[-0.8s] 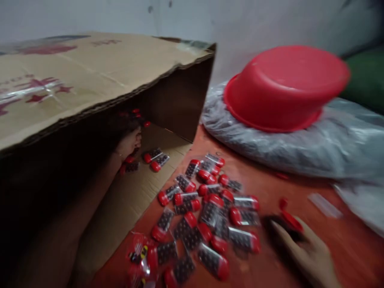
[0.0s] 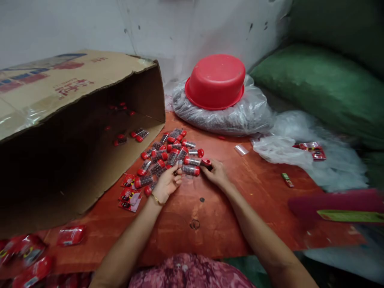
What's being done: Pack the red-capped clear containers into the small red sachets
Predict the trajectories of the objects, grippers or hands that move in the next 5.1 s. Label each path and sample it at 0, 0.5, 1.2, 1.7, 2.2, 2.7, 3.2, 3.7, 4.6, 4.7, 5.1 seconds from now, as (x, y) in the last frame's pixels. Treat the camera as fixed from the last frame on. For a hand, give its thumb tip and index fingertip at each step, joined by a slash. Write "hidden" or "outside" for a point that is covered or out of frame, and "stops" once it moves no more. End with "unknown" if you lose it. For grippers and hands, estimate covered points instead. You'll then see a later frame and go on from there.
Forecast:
red-capped clear container: (206, 165) (198, 165) (198, 165) (198, 165) (196, 172) (180, 173) (176, 177) (174, 175) (173, 177) (173, 176) (169, 177)
handful of small dark beads: hidden (171, 176) (171, 174) (176, 179) (171, 174) (163, 174) hidden hidden hidden hidden hidden
left hand: (177, 166)/(179, 167) (174, 168)/(176, 170) (170, 168)/(174, 167) (177, 171)/(179, 171) (165, 166)/(171, 163) (157, 165)/(163, 163) (157, 165)/(163, 163) (155, 166)/(158, 160) (167, 177)/(162, 163) (166, 175)/(164, 160) (154, 167)/(162, 157)
right hand: (202, 167)/(204, 168) (188, 142)/(188, 141) (181, 139)/(182, 139) (203, 167)/(207, 154) (190, 173)/(191, 167) (180, 176)/(179, 164) (176, 179)/(172, 169) (175, 179)/(173, 168) (174, 179)/(172, 167) (174, 179)/(171, 167) (173, 181)/(168, 169)

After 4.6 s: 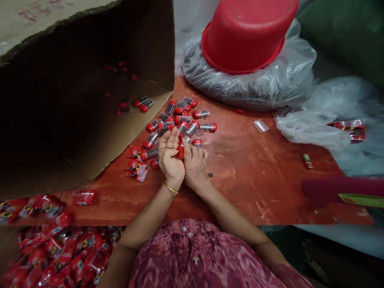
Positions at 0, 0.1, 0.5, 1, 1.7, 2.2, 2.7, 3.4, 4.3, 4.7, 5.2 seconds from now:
red-capped clear container: (181, 150) (181, 150) (176, 151) (185, 152) (192, 174) (198, 182) (194, 182) (207, 161) hidden hidden hidden
small red sachet: hidden hidden hidden hidden hidden hidden hidden hidden (139, 158) (138, 158) (163, 159)
left hand: (176, 150)/(171, 133) (174, 147)/(172, 131) (161, 138)/(171, 127) (170, 139)/(176, 131) (188, 172)/(186, 168) (194, 183)/(192, 177) (185, 184)/(190, 172) (157, 174)/(161, 168) (143, 157)/(140, 154) (136, 156)/(138, 152) (164, 166)/(161, 161)
right hand: (183, 153)/(180, 140) (183, 153)/(180, 140) (181, 155)/(176, 142) (181, 157)/(178, 150) (180, 180)/(180, 181) (189, 192)/(186, 181) (191, 177)/(185, 180) (193, 165)/(194, 161) (165, 144)/(165, 136) (156, 156)/(156, 155) (169, 157)/(169, 166)

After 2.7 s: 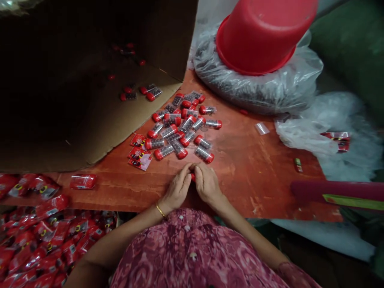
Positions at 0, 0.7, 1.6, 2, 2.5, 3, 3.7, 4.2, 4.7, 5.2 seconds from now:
red-capped clear container: (193, 175) (204, 159) hidden hidden hidden hidden hidden hidden hidden hidden
red-capped clear container: hidden hidden (221, 147) (221, 147) (221, 147) (221, 147) (214, 170) (208, 178) (206, 179) (202, 171)
small red sachet: hidden hidden (141, 147) (141, 146) (171, 150) (188, 156) (190, 156) (187, 160) (192, 163) (192, 164)
left hand: (189, 176)/(194, 164) (162, 163)/(166, 158) (147, 146)/(143, 143) (141, 143)/(142, 140) (171, 155)/(167, 151) (191, 155)/(187, 154) (190, 150)/(187, 156) (194, 157)/(188, 158) (195, 159)/(193, 163) (197, 160)/(192, 161)
right hand: (197, 169)/(189, 172) (198, 159)/(197, 155) (171, 135)/(170, 127) (164, 145)/(162, 145) (178, 147)/(176, 156) (197, 154)/(189, 160) (225, 168)/(215, 168) (213, 175)/(206, 177) (212, 174)/(206, 179) (209, 170)/(203, 174)

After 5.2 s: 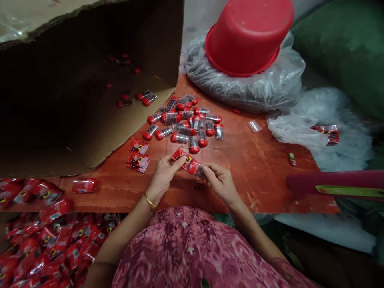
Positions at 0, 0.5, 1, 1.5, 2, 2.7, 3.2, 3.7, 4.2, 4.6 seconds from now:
red-capped clear container: (197, 169) (183, 156) hidden hidden hidden hidden hidden hidden hidden hidden
red-capped clear container: (194, 145) (194, 145) (194, 145) (192, 149) (187, 154) (185, 150) (185, 150) (182, 154) (180, 165) (178, 165)
small red sachet: (185, 161) (180, 153) (154, 166) (54, 215) (54, 212) stops
small red sachet: hidden hidden hidden hidden (142, 150) (155, 149) (158, 159) (158, 151) (163, 155) (161, 154)
left hand: (190, 157)/(187, 159) (191, 159)/(185, 156) (162, 172)/(163, 170) (64, 228)/(59, 228) (142, 148)/(143, 146) (154, 153)/(152, 144) (160, 160)/(159, 164) (160, 151)/(160, 156) (164, 155)/(164, 162) (171, 158)/(170, 159)
right hand: (203, 167)/(198, 171) (194, 163)/(190, 164) (185, 159)/(187, 163) (197, 149)/(189, 144) (191, 156)/(189, 148) (161, 149)/(160, 156) (173, 159)/(171, 165) (184, 158)/(185, 148) (183, 174)/(181, 159) (176, 171)/(177, 159)

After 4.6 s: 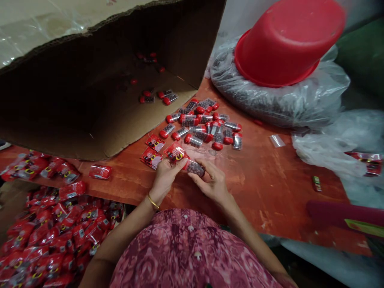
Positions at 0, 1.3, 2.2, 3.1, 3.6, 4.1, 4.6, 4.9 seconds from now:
red-capped clear container: (218, 141) (218, 141) hidden (220, 155) (217, 158) (210, 166) (202, 172) (201, 168)
small red sachet: (177, 154) (105, 165) (123, 161) stops
small red sachet: hidden (155, 144) (160, 147) (185, 153) (185, 151) (187, 153) (190, 157) (188, 155)
left hand: (188, 159)/(185, 160) (122, 168)/(115, 174) (161, 145)/(163, 145) (187, 156)/(185, 161) (188, 150)/(183, 154) (189, 151)/(185, 157) (193, 156)/(190, 161) (193, 156)/(190, 159)
right hand: (190, 174)/(192, 162) (217, 145)/(216, 139) (199, 158)/(201, 153) (192, 152)/(191, 164) (220, 157)/(210, 149) (208, 171)/(209, 158) (202, 182)/(201, 164) (200, 176)/(200, 160)

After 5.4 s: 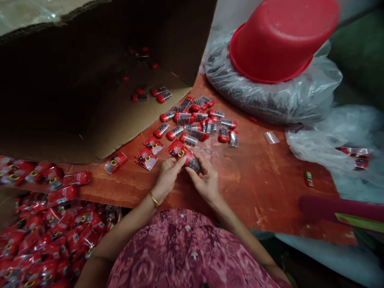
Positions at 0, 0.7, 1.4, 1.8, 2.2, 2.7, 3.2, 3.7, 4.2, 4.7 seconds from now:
large cardboard box: (101, 64) (101, 64) (101, 64) (101, 64) (92, 55) (77, 48) stops
red-capped clear container: (189, 139) (189, 139) (189, 139) (186, 143) (187, 146) stops
small red sachet: (180, 151) (171, 153) (160, 161) (127, 164) (93, 167) (89, 177) stops
small red sachet: (154, 145) (154, 145) (154, 145) (154, 145) (154, 145) (154, 145) (157, 148) (167, 146) (169, 159) (166, 154)
left hand: (188, 157)/(186, 163) (184, 158)/(185, 163) (171, 164)/(173, 168) unknown
right hand: (188, 167)/(191, 154) (182, 172)/(184, 154) (171, 165)/(177, 170) (186, 146)/(184, 139) (187, 151)/(186, 142) (187, 151)/(185, 143) (187, 151)/(186, 143) (173, 152)/(169, 151) (174, 160)/(171, 166) (194, 151)/(191, 146)

